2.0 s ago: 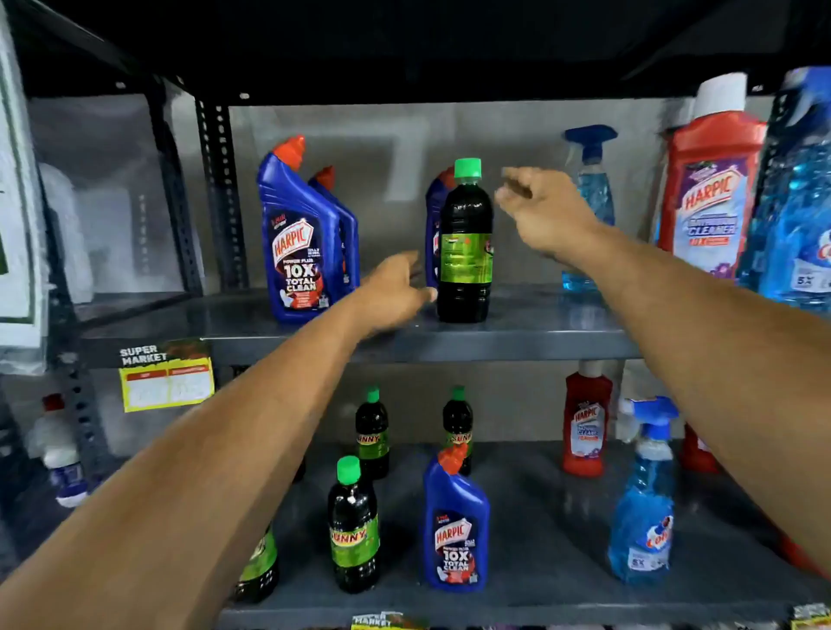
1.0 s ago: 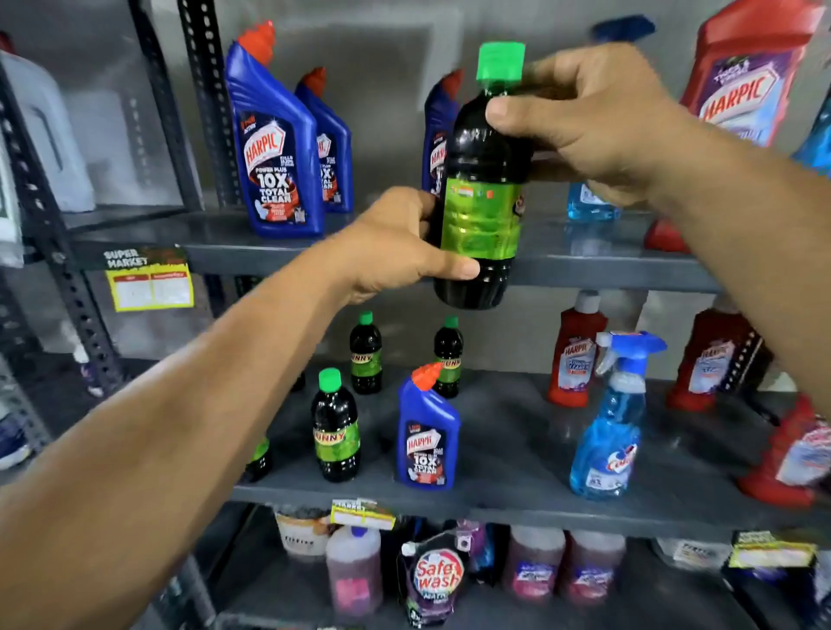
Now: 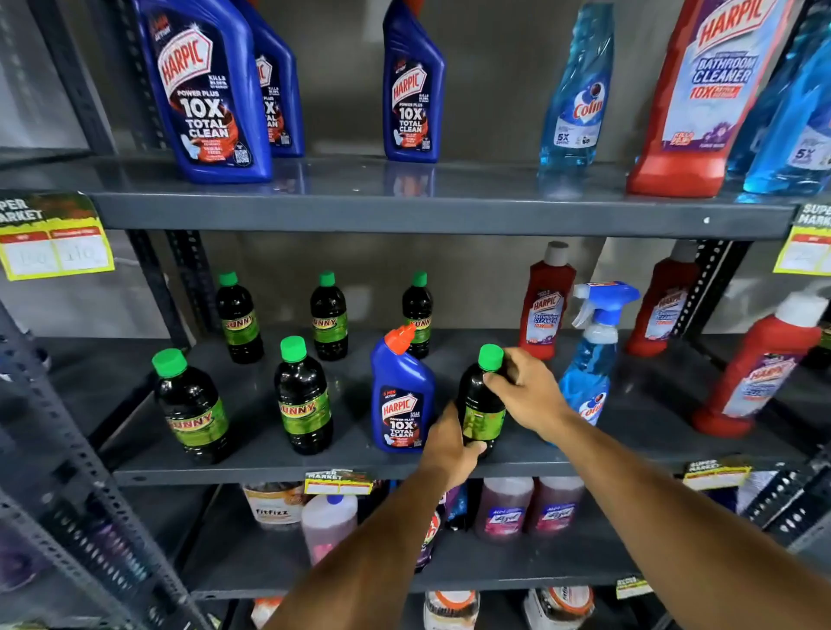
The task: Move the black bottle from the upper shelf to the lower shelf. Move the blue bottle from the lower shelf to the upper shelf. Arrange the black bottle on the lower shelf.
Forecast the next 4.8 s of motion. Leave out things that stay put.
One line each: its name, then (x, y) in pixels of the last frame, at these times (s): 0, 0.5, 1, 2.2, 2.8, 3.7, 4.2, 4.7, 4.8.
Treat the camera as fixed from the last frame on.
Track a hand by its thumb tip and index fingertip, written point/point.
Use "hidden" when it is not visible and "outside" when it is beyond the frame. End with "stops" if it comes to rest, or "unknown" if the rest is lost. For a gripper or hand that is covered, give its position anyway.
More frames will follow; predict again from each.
black bottle with green cap: (483, 403) (476, 406) (476, 406) (476, 406) (476, 406) (463, 404) (416, 403) stops
blue Harpic toilet cleaner bottle: (403, 394) (403, 394) (406, 398) (421, 78) stops
left hand: (480, 446)/(466, 403) (378, 454)/(356, 407) (385, 432)/(388, 409) (379, 118)/(381, 97) (374, 193)/(359, 145) (466, 445)/(453, 418) (420, 451)/(411, 408) (415, 447)/(416, 404) (416, 448)/(417, 404)
right hand: (484, 380)/(487, 363) (415, 327)/(411, 305) (403, 337)/(400, 325) outside outside (465, 365)/(446, 355) (404, 362)/(403, 342) (408, 362)/(410, 341) (409, 361)/(411, 340)

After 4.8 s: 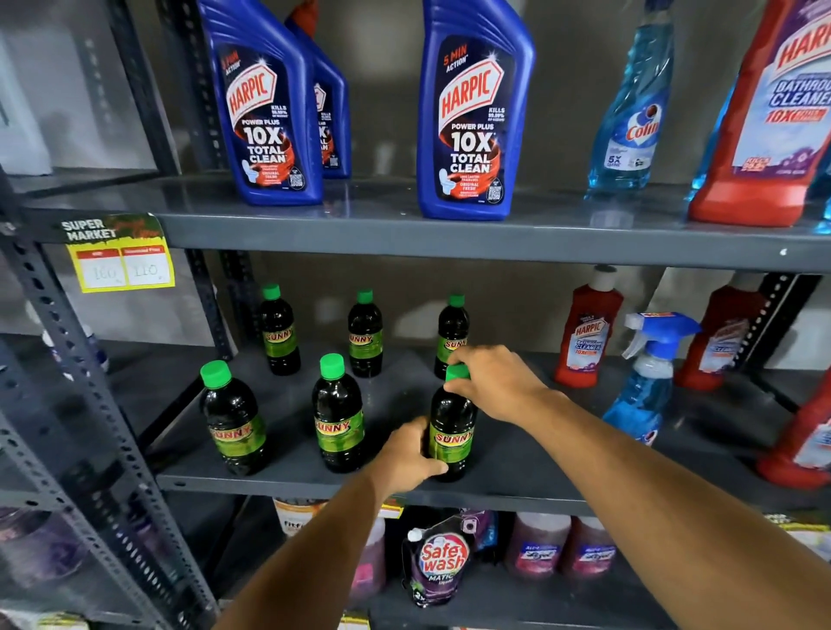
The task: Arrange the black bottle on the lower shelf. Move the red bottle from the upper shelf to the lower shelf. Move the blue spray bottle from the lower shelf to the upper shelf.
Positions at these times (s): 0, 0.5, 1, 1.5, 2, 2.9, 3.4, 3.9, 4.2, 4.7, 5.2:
red Harpic bathroom cleaner bottle: (776, 97) (776, 97) (776, 97) (776, 97) (788, 72) outside (757, 432) (769, 420) (781, 426) stops
blue Colin spray bottle: (644, 390) (644, 390) (644, 390) (644, 390) (644, 390) (644, 390) (644, 390) (644, 390) (644, 390) (654, 421) outside
left hand: (449, 475)/(451, 428) (442, 413)/(424, 360) (401, 147)/(439, 127) (613, 129)/(606, 61) (729, 173)/(705, 163) outside (730, 491)/(706, 462) (689, 507)/(699, 495) (601, 468)/(572, 422) (618, 479)/(630, 450) (790, 321)/outside
right hand: (447, 384)/(449, 363) (457, 376)/(450, 338) (518, 124)/(508, 86) outside outside outside (803, 382)/(786, 343) (764, 368)/(758, 336) (749, 352)/(730, 307) (706, 343)/(687, 323) outside

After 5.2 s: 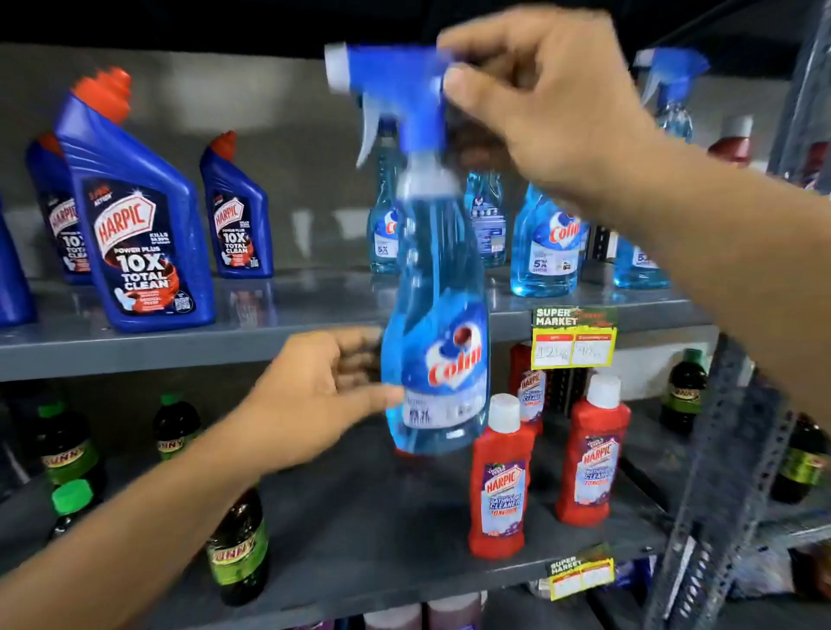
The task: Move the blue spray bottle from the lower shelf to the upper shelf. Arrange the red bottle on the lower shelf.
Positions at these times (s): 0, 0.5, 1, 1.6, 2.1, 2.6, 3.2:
red Harpic bathroom cleaner bottle: (501, 481) (501, 481) (501, 481) (501, 481) (501, 481) (492, 478) (448, 482)
blue Colin spray bottle: (432, 279) (420, 180) (422, 190) (407, 191) stops
left hand: (400, 402)/(416, 351) (386, 266)/(396, 229) (391, 263)/(401, 231) (380, 263)/(390, 234) (434, 491)/(434, 448) (481, 510)/(479, 489) (439, 509)/(438, 488)
right hand: (451, 85)/(434, 73) (449, 4)/outside (450, 44)/outside (445, 70)/(427, 18) (472, 312)/(459, 304) (488, 417)/(487, 390) (441, 419)/(445, 388)

